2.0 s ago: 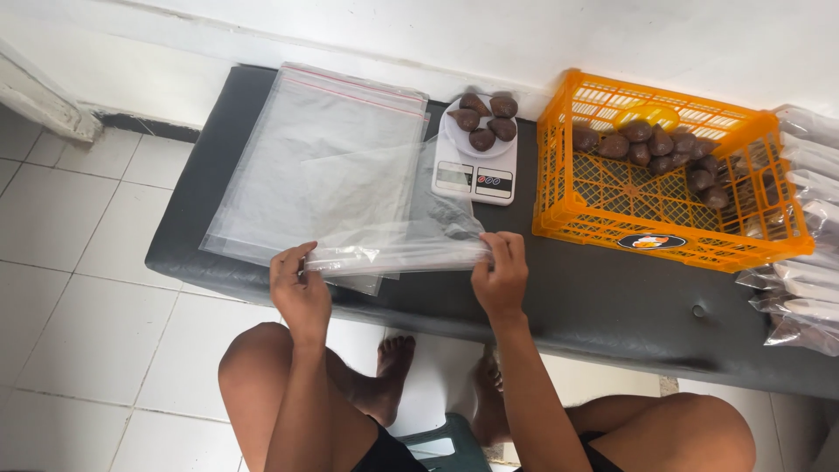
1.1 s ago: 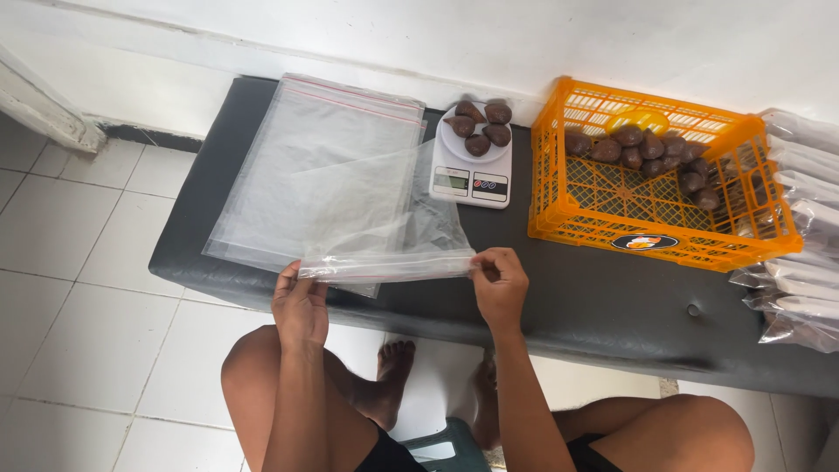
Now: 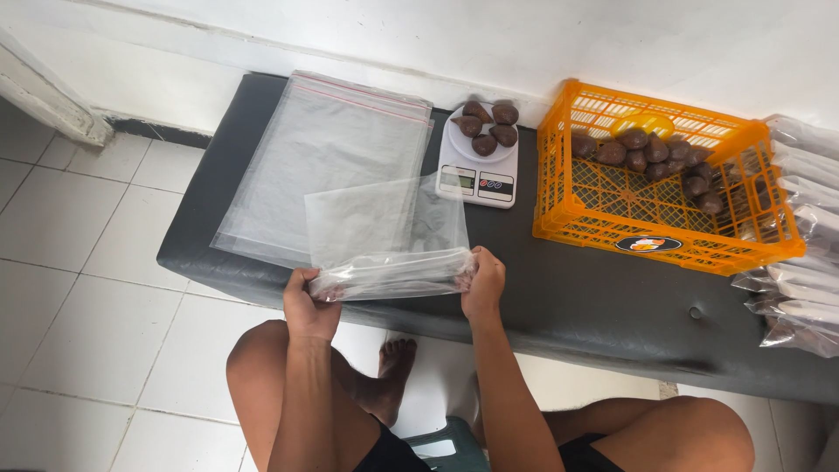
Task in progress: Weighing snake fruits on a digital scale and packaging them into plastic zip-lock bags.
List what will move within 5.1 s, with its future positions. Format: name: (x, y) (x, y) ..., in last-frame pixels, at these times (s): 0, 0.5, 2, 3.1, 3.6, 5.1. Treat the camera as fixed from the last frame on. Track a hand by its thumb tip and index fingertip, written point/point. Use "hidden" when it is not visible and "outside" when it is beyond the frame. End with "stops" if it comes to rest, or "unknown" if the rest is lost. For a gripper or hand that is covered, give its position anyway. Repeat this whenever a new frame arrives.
clear plastic zip-lock bag: (391, 252) (397, 247) (405, 248) (415, 237) (411, 245) (405, 266)
left hand: (315, 277)/(315, 275) (339, 273)/(331, 261) (320, 262)/(319, 259) (335, 264)/(336, 247) (335, 263)/(326, 248) (320, 273)/(318, 280)
right hand: (473, 258)/(469, 263) (468, 269)/(473, 253) (504, 246)/(496, 246) (492, 250)/(499, 227) (486, 269)/(494, 238) (492, 255)/(491, 262)

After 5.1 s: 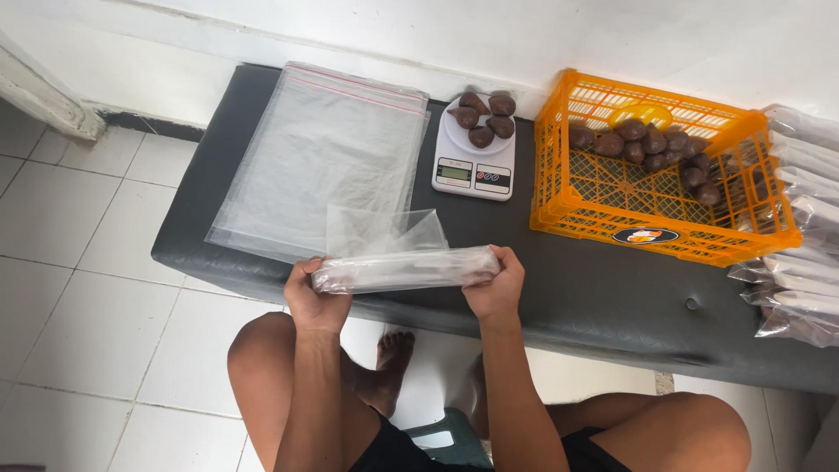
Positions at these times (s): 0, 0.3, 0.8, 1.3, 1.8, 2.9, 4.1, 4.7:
clear plastic zip-lock bag: (401, 258) (394, 256) (398, 259) (401, 234) (408, 236) (428, 238) (431, 257) (445, 251)
left hand: (315, 265)/(313, 273) (331, 273)/(319, 263) (371, 275)/(357, 291) (333, 265)/(319, 266) (335, 259)/(334, 237) (368, 261)/(346, 246) (353, 254)/(349, 260) (375, 257)/(372, 232)
right hand: (488, 246)/(487, 253) (493, 261)/(479, 269) (418, 251)/(435, 244) (481, 211)/(472, 210) (466, 261)/(472, 213) (500, 250)/(511, 232) (520, 253)/(510, 243) (523, 257)/(529, 226)

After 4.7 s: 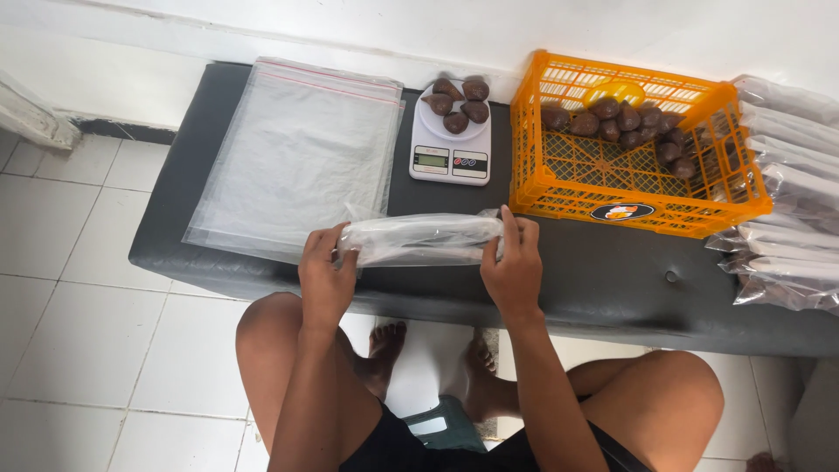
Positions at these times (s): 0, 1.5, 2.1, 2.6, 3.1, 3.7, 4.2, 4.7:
clear plastic zip-lock bag: (419, 239) (486, 229) (461, 231) (472, 233) (459, 229) stops
brown snake fruit: (456, 122) (456, 122) (456, 122) (456, 122) (456, 120) (461, 125) (472, 159) (476, 208)
left hand: (351, 248)/(347, 224) (445, 239)/(448, 211) (435, 251)/(435, 226) (464, 217)/(466, 208) (439, 172)/(442, 168) (432, 154)/(429, 137) (461, 152)/(460, 148) (439, 217)/(426, 195)
right hand: (500, 241)/(503, 209) (516, 231)/(529, 215) (482, 264)/(478, 209) (483, 212)/(477, 204) (454, 128)/(463, 110) (465, 142)/(471, 115) (473, 175)/(482, 144) (479, 220)/(473, 196)

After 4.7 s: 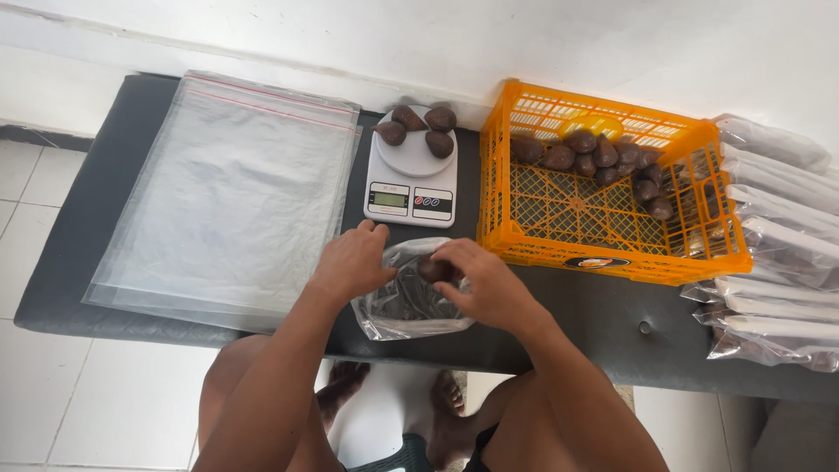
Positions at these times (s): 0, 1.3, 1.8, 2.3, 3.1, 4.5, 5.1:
clear plastic zip-lock bag: (412, 291) (414, 288) (414, 288) (414, 288) (414, 288) (405, 277) (406, 274)
brown snake fruit: (435, 269) (381, 263) stops
brown snake fruit: (439, 143) (436, 144) (432, 211) (441, 232) (449, 244) (413, 267) (410, 260)
left hand: (395, 272)/(382, 245) (377, 214)/(376, 203) (400, 212)/(399, 196) (429, 228)/(427, 215) (440, 256)/(440, 225) (355, 258)/(353, 251) (363, 247)/(359, 232)
right hand: (437, 286)/(431, 258) (432, 153)/(448, 147) (436, 230)/(455, 212) (454, 244)/(453, 225) (464, 242)/(449, 235) (410, 285)/(406, 260) (392, 299)/(367, 261)

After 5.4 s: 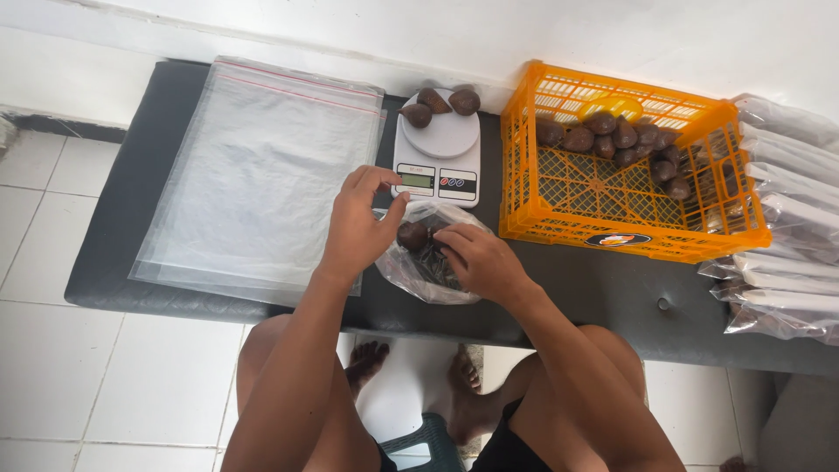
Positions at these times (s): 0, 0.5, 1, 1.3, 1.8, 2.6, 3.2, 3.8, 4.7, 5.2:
clear plastic zip-lock bag: (429, 256) (432, 251) (424, 250) (429, 249) (431, 254) (431, 254) (422, 247) (421, 245) (425, 227) (440, 250)
brown snake fruit: (417, 114) (417, 114) (417, 114) (417, 114) (408, 113) (458, 210) (477, 237) (456, 233) (439, 236) (457, 270)
left hand: (403, 194)/(399, 184) (431, 231)/(449, 228) (351, 224)/(365, 213) (363, 192)/(372, 185) (380, 180)/(385, 173) (438, 203)/(440, 194) (441, 259)/(458, 255) (434, 264)/(437, 251) (438, 251)/(397, 220) (422, 204)/(419, 190)
right hand: (442, 250)/(435, 238) (451, 249)/(438, 237) (479, 237)/(472, 229) (466, 226)/(461, 218) (404, 135)/(418, 103) (471, 222)/(470, 197) (478, 257)/(485, 230) (471, 260)/(469, 228) (469, 249)/(472, 229) (436, 136)/(442, 103)

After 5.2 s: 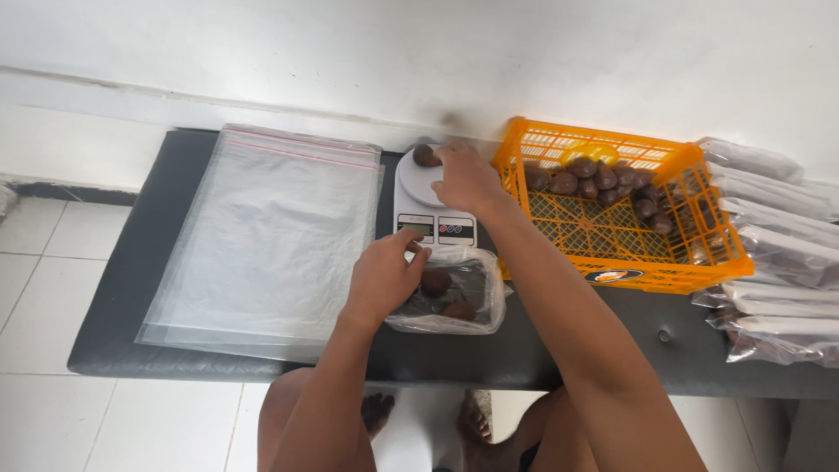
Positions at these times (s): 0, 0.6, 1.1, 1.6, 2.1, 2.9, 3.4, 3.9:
elongated brown snake fruit: (426, 156) (431, 166) (468, 247) (473, 286) (470, 293) (468, 287) stops
left hand: (425, 249)/(420, 236) (406, 238)/(404, 227) (450, 266)/(445, 240) (452, 287)/(458, 281) (456, 299)/(461, 281) (416, 307)/(442, 298) (401, 255)/(421, 246) (400, 241)/(415, 234)
right hand: (433, 185)/(436, 156) (430, 184)/(424, 170) (483, 261)/(482, 228) (491, 296)/(488, 267) (482, 304)/(474, 272) (479, 288)/(478, 279) (471, 220)/(474, 199) (459, 186)/(449, 159)

